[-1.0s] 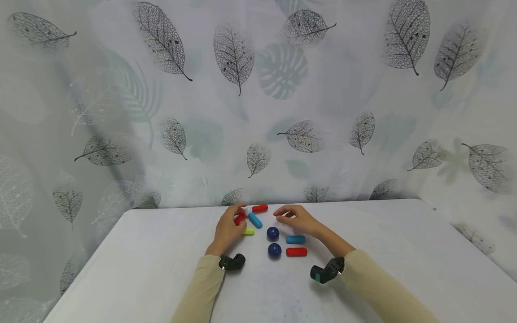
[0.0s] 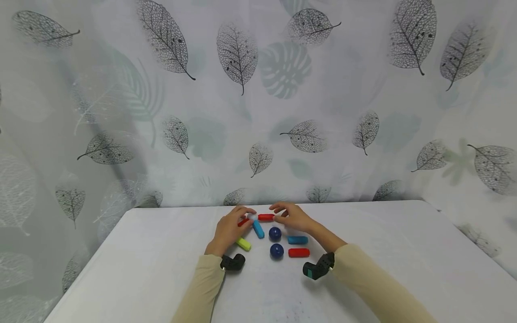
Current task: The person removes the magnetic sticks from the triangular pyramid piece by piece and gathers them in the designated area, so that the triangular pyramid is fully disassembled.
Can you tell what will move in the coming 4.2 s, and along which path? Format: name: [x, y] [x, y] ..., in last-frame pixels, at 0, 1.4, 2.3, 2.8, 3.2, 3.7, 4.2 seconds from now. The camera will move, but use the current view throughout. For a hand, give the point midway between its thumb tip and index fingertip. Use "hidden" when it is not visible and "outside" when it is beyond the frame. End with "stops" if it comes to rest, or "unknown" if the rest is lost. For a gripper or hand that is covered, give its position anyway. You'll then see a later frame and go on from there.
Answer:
red magnetic stick: [266, 217] [272, 218] [285, 218] [296, 224] [302, 235] [305, 258] [304, 265]
right hand: [275, 215] [278, 220] [292, 222] [304, 228] [310, 238] [312, 259] [310, 265]

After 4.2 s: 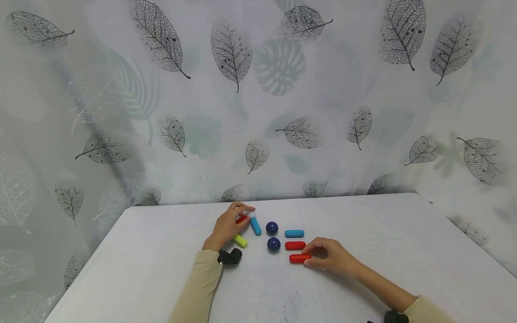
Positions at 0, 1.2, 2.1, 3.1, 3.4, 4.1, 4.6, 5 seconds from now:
light blue magnetic stick: [255, 226] [258, 219] [258, 213] [262, 214] [263, 215] [271, 211] [285, 210] [294, 215]
right hand: [305, 258] [287, 228] [268, 215] [267, 213] [269, 214] [277, 211] [291, 212] [300, 216]

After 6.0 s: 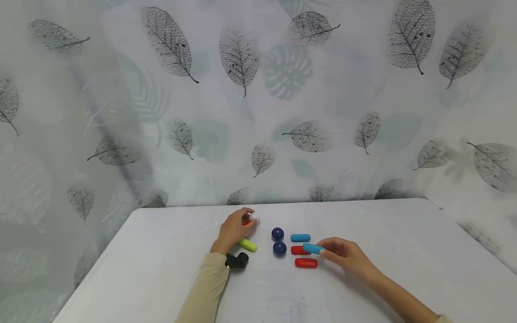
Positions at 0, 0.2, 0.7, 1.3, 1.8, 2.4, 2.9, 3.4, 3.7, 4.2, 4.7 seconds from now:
light blue magnetic stick: [313, 249] [316, 257] [315, 270] [311, 281] stops
white magnetic ball: [254, 219] [254, 219] [255, 219] [255, 219] [255, 219] [254, 215] [263, 214] [284, 223] [298, 234] [306, 246] [304, 248]
yellow magnetic stick: [248, 245] [247, 244] [247, 245] [247, 244] [246, 244] [248, 246] [256, 250] [267, 256] [274, 267] [277, 277] [269, 272]
red magnetic stick: [246, 222] [246, 222] [247, 222] [246, 222] [246, 221] [246, 221] [255, 222] [270, 229] [282, 238] [287, 248] [280, 242]
left hand: [257, 217] [257, 218] [256, 218] [256, 218] [254, 219] [251, 220] [261, 220] [279, 227] [293, 238] [300, 249] [294, 242]
right hand: [321, 249] [324, 257] [323, 269] [321, 280] [320, 278] [320, 272] [322, 269] [324, 255] [312, 245] [307, 246] [305, 248]

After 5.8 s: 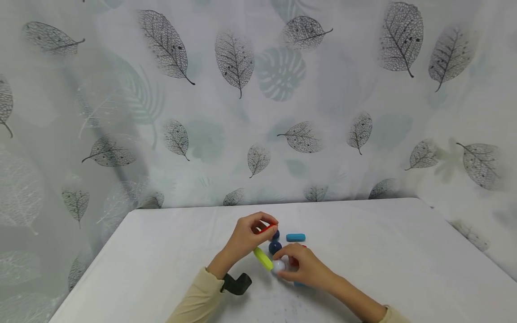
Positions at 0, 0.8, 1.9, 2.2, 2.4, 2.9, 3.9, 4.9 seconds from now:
yellow magnetic stick: [263, 258] [270, 262] [290, 250] [293, 252] [294, 255] [307, 267] [309, 302] [309, 301]
red magnetic stick: [269, 229] [273, 231] [277, 228] [279, 229] [281, 233] [277, 225] [285, 228] [304, 257]
lime green magnetic ball: hidden hidden [271, 245] [273, 246] [274, 249] [270, 242] [271, 241] [283, 252]
left hand: [279, 227] [285, 229] [286, 232] [288, 234] [289, 238] [285, 230] [287, 238] [295, 256]
right hand: [278, 268] [282, 251] [293, 250] [294, 251] [294, 255] [307, 268] [312, 299] [302, 256]

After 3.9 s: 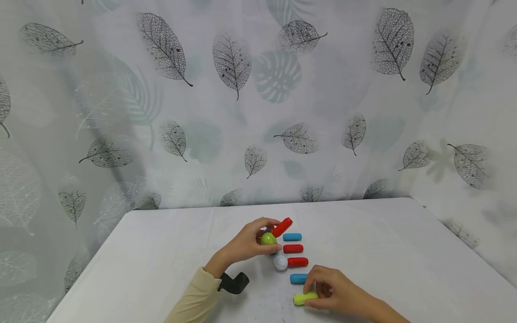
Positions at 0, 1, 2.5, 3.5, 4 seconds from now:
red magnetic stick: [282, 227] [300, 255] [312, 309] [312, 317] [312, 317]
lime green magnetic ball: [268, 240] [279, 250] [277, 244] [275, 258] [275, 282]
left hand: [284, 237] [291, 254] [289, 249] [284, 260] [282, 285]
right hand: [308, 295] [298, 254] [308, 309] [312, 295] [312, 279]

